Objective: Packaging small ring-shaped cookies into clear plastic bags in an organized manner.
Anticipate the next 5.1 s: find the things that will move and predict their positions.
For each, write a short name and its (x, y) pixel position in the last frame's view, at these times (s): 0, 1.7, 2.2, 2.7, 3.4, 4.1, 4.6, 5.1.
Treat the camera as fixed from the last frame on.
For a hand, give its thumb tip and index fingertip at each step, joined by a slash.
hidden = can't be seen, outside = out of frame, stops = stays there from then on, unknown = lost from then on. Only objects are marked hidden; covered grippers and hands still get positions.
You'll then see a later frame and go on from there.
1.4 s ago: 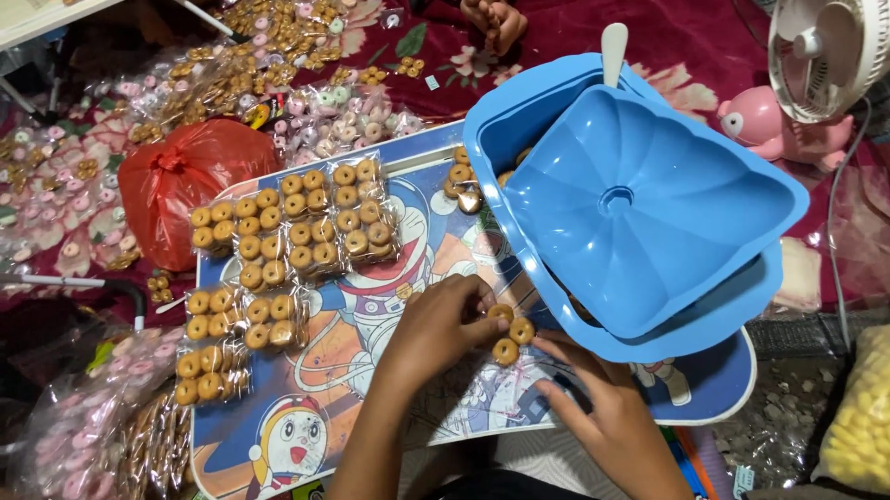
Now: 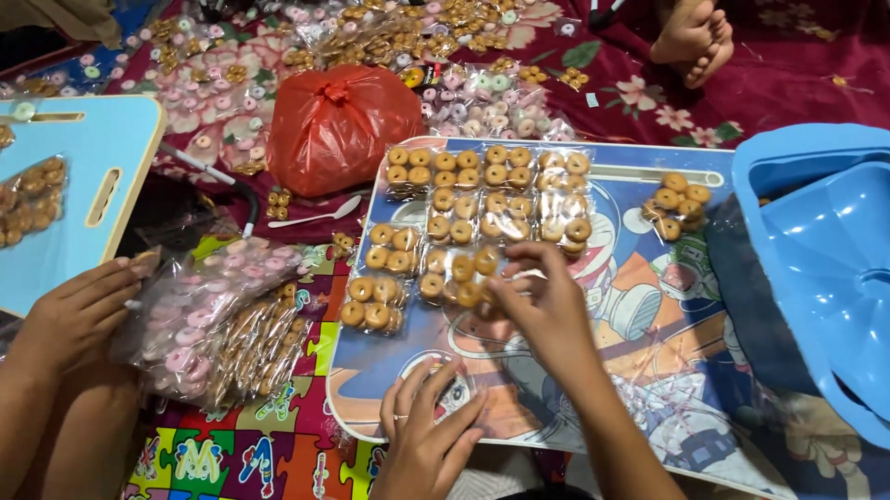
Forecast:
clear packet of four ring cookies: (470, 275) (440, 271) stops
clear packet of four ring cookies: (681, 197) (677, 190) (686, 220) (667, 344) (515, 380) (461, 366) (438, 339) (434, 339)
clear packet of four ring cookies: (666, 219) (666, 219) (666, 219) (666, 219) (666, 219) (666, 219) (666, 219) (665, 261)
left hand: (477, 431)/(486, 398) (670, 210)/(647, 187) (672, 251)/(654, 224) (627, 333)/(626, 331) (482, 369)/(496, 360) (523, 456)/(487, 374) (483, 410)/(460, 348) (501, 422)/(478, 352)

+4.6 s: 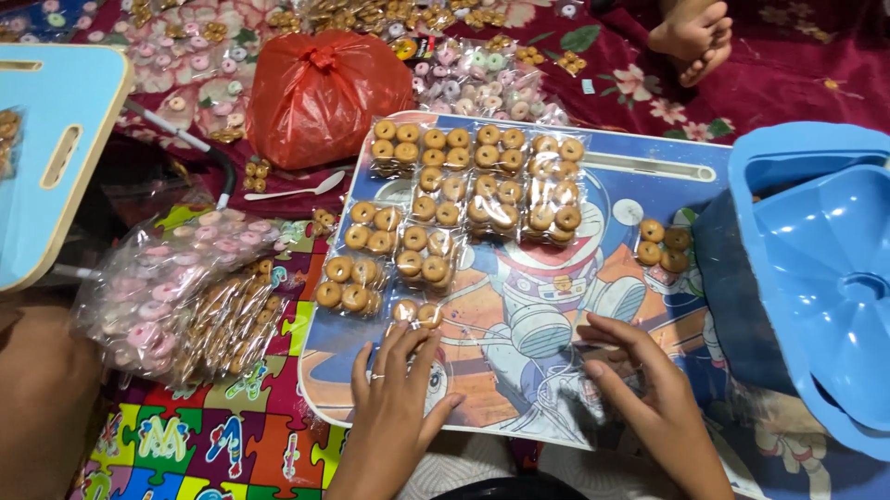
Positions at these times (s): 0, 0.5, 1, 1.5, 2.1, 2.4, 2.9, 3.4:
clear packet of four ring cookies: (663, 246) (650, 254) (580, 309) (550, 361) (460, 352) (413, 329) stops
left hand: (459, 397)/(438, 334) (476, 410)/(456, 339) (548, 434)/(555, 386) (538, 374)/(514, 330) (400, 361)/(389, 326) (391, 386)/(392, 367) (397, 385)/(401, 365) (438, 380)/(433, 355)
right hand: (591, 363)/(587, 315) (594, 316)/(621, 262) (572, 336)/(598, 274) (568, 376)/(579, 315) (484, 373)/(491, 317) (426, 350)/(447, 291) (431, 354)/(442, 297) outside

